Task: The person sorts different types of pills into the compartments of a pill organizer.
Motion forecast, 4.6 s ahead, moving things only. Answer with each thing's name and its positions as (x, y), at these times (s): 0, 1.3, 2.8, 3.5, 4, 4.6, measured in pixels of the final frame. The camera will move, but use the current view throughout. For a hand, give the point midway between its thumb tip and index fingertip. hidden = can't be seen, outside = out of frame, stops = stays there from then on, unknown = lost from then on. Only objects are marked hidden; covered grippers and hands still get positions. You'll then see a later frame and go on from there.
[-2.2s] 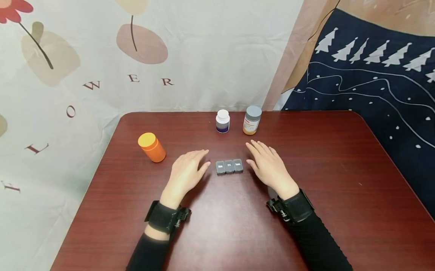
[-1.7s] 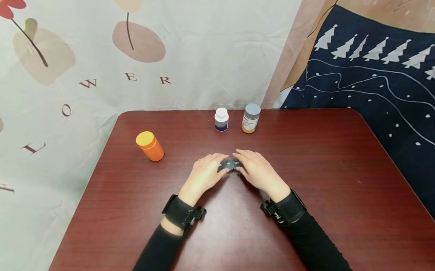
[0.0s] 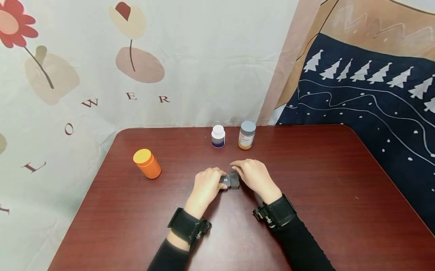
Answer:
gray pill bottle with white and orange label: (246, 139) (246, 139) (246, 140) (253, 171) (243, 196) (227, 200)
gray bottle cap with orange inside: (248, 127) (248, 127) (248, 128) (258, 160) (247, 187) (230, 192)
left hand: (228, 182) (228, 183) (228, 181) (225, 182) (232, 195) (232, 197)
right hand: (232, 167) (238, 152) (245, 129) (252, 159) (239, 187) (224, 192)

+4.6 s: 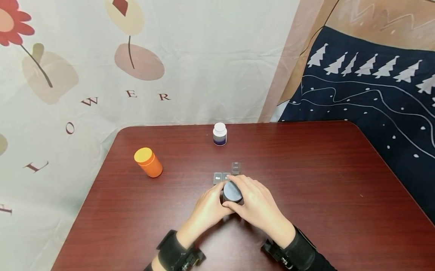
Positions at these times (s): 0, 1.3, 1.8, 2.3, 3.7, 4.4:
right hand: (227, 192) (229, 194) (230, 196) (233, 195) stops

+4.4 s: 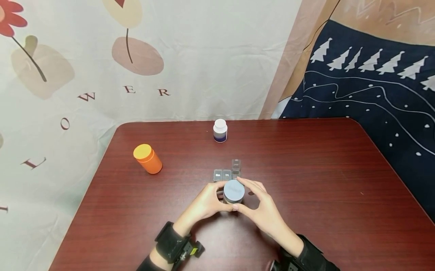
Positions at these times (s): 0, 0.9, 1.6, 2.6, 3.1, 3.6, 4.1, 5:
gray bottle cap with orange inside: (234, 190) (235, 190) (234, 190) (235, 189) (235, 190) (247, 188) (266, 193) (276, 201)
right hand: (236, 194) (226, 194) (240, 199) (230, 192) (233, 193) (243, 190) (267, 197) (276, 205)

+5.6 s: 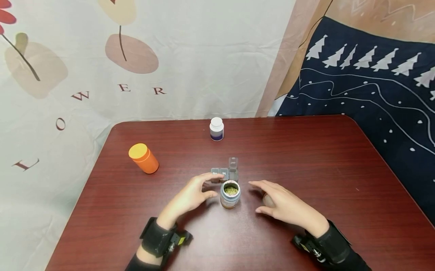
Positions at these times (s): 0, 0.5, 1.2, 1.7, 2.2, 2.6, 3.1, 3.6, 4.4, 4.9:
gray pill bottle with white and orange label: (230, 196) (230, 196) (230, 193) (253, 167) (253, 165) (248, 166) (247, 169) (245, 169) stops
left hand: (222, 187) (225, 172) stops
right hand: (254, 198) (231, 195) (229, 194) (249, 170) (250, 165) (248, 169) stops

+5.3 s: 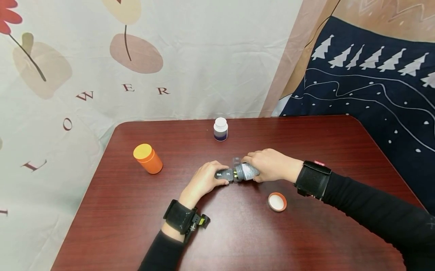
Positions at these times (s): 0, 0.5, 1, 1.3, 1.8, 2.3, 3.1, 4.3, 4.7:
gray pill bottle with white and orange label: (249, 172) (251, 171) (254, 171) (253, 171) (250, 173) (243, 179) (231, 193) (233, 197) (233, 198)
right hand: (250, 172) (251, 174) (251, 173) (251, 173) (248, 175) (241, 180) (229, 194) (231, 198) (233, 198)

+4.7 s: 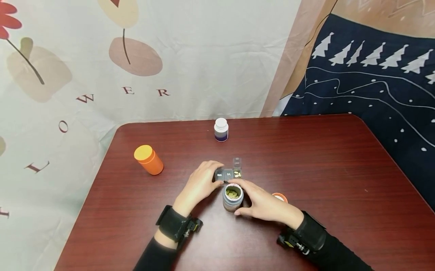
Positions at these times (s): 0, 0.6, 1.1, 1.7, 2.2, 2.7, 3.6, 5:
gray bottle cap with orange inside: (279, 199) (279, 199) (278, 202) (279, 202) (266, 191) (244, 181) (234, 191) (234, 192)
left hand: (225, 175) (228, 194) (237, 199) stops
right hand: (233, 199) (270, 198) (278, 205) (277, 204) (263, 193) (248, 183) (232, 194) (235, 193)

